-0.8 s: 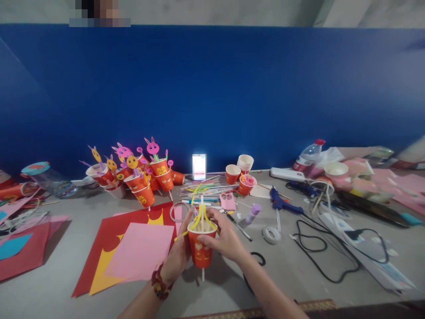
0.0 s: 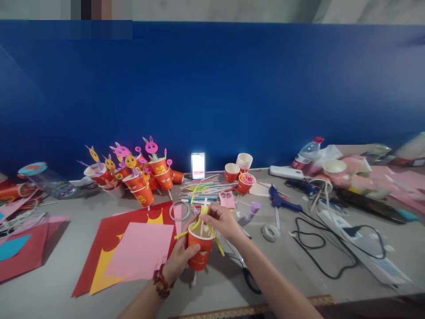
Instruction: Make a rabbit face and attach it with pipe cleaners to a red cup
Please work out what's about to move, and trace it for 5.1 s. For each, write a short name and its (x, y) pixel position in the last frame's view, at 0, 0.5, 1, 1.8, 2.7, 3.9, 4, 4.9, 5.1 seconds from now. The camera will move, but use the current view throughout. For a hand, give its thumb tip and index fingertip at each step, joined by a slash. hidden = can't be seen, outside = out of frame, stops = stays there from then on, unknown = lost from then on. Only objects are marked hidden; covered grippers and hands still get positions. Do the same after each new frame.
red paper cup with yellow strips and white straw: (200, 245) (195, 243) (194, 242) (198, 245) (192, 245) (190, 246) (190, 246) (194, 244) (194, 244)
left hand: (198, 243)/(197, 216) (194, 240)/(191, 214) (191, 239)/(191, 215) (197, 245)/(197, 217) (187, 243)/(191, 216) (176, 240)/(175, 223) (172, 240)/(170, 225) (196, 245)/(202, 249) (197, 245)/(200, 249)
right hand: (200, 215)/(204, 220) (211, 215)/(207, 217) (210, 238)/(204, 225) (200, 214)/(203, 220) (211, 240)/(206, 231) (212, 240)/(205, 242) (213, 240)/(205, 242) (210, 245)/(203, 239) (209, 246)/(202, 239)

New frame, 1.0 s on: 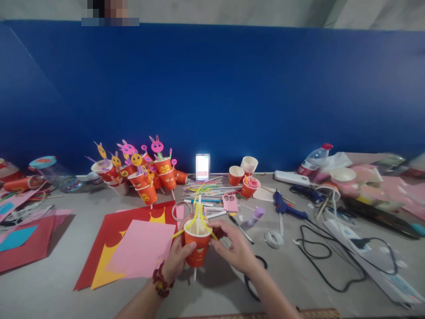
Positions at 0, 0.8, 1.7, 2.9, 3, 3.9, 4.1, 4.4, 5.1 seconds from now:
left hand: (194, 241)/(193, 216) (200, 247)/(200, 219) (190, 244)/(194, 217) (178, 240)/(178, 223) (174, 239)/(172, 224) (199, 247)/(204, 250) (199, 247)/(203, 251) (199, 246)/(204, 249) (198, 247)/(207, 250)
right hand: (213, 240)/(207, 227) (204, 216)/(206, 221) (214, 242)/(209, 233) (215, 242)/(207, 244) (216, 242)/(208, 244) (212, 248)/(206, 240) (212, 248)/(205, 240) (215, 246)/(205, 240) (213, 244)/(207, 239)

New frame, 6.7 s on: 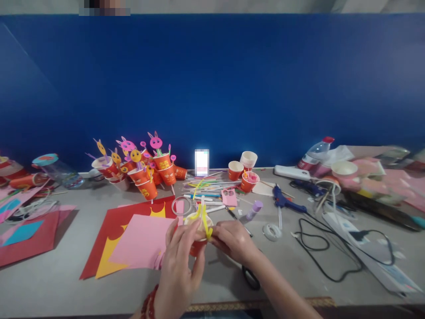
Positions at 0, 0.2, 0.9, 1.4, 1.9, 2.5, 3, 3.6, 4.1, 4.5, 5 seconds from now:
red paper cup with yellow strips and white straw: (200, 237) (199, 241) (200, 236) (201, 236) (203, 243) (213, 256) (207, 232) (207, 238) (205, 236) (205, 234) (207, 239)
left hand: (198, 244)/(200, 222) (201, 246)/(200, 222) (199, 241)/(201, 218) (199, 244)/(197, 224) (182, 227)/(194, 224) (196, 245)/(202, 249) (199, 236)/(202, 239) (201, 242)/(204, 245) (201, 242)/(200, 243) (200, 244)/(199, 245) (200, 246)/(203, 246)
right hand: (210, 238)/(208, 238) (210, 242)/(209, 245) (211, 249)/(208, 241) (212, 252)/(213, 238) (215, 258)/(215, 238) (227, 258)/(214, 228) (209, 247)/(202, 242) (212, 247)/(208, 253) (209, 248)/(206, 253) (211, 250)/(206, 254) (210, 253)/(208, 250)

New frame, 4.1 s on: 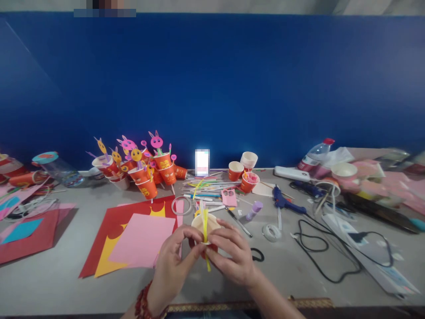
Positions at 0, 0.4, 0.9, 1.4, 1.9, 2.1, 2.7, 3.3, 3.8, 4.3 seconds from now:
red paper cup with yellow strips and white straw: (205, 236) (205, 234) (207, 239) (210, 245) (212, 249) (213, 252) (211, 243) (208, 240) stops
left hand: (201, 242)/(200, 243) (201, 243)/(199, 245) (201, 246)/(203, 246) (205, 250)/(208, 250) (206, 250)/(210, 251) (206, 250)/(210, 255) (204, 251)/(207, 248) (206, 253)/(210, 256) (204, 253)/(210, 255) (206, 253)/(204, 259)
right hand: (209, 248)/(206, 253) (211, 250)/(206, 254) (210, 253)/(208, 250) (209, 252)/(215, 251) (209, 252)/(217, 248) (210, 256)/(218, 249) (209, 252)/(216, 251) (210, 258)/(210, 254) stops

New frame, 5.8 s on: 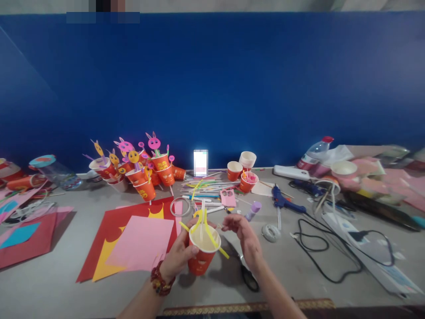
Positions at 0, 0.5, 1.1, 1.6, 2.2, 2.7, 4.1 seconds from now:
red paper cup with yellow strips and white straw: (203, 249) (207, 248) (205, 247) (202, 248) (201, 247) (199, 248) (199, 232)
left hand: (198, 249)/(203, 219) (206, 252)/(205, 224) (202, 250)/(203, 224) (196, 246)/(199, 223) (193, 243)/(200, 222) (193, 249)/(202, 222) (201, 239)/(205, 242)
right hand: (244, 243)/(224, 222) (210, 220)/(218, 230) (208, 218)/(213, 226) (223, 249)/(213, 242) (224, 250)/(221, 250) (219, 253)/(214, 247) (210, 243)/(211, 243)

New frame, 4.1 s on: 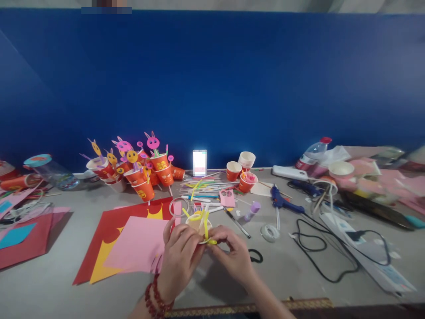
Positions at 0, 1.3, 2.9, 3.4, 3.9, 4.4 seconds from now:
red paper cup with yellow strips and white straw: (199, 233) (207, 241) (210, 242) (207, 238) stops
blue hot glue gun: (282, 201) (281, 200) (265, 249) (269, 256) (259, 262) (259, 264)
left hand: (201, 240)/(205, 243) (211, 252)/(214, 261) (214, 252)/(217, 258) (210, 248)/(214, 254) stops
right hand: (210, 244)/(211, 245) (286, 206)/(281, 198) (239, 247)/(241, 246) (247, 256)/(247, 251) (253, 268)/(265, 275) (256, 271)/(268, 275)

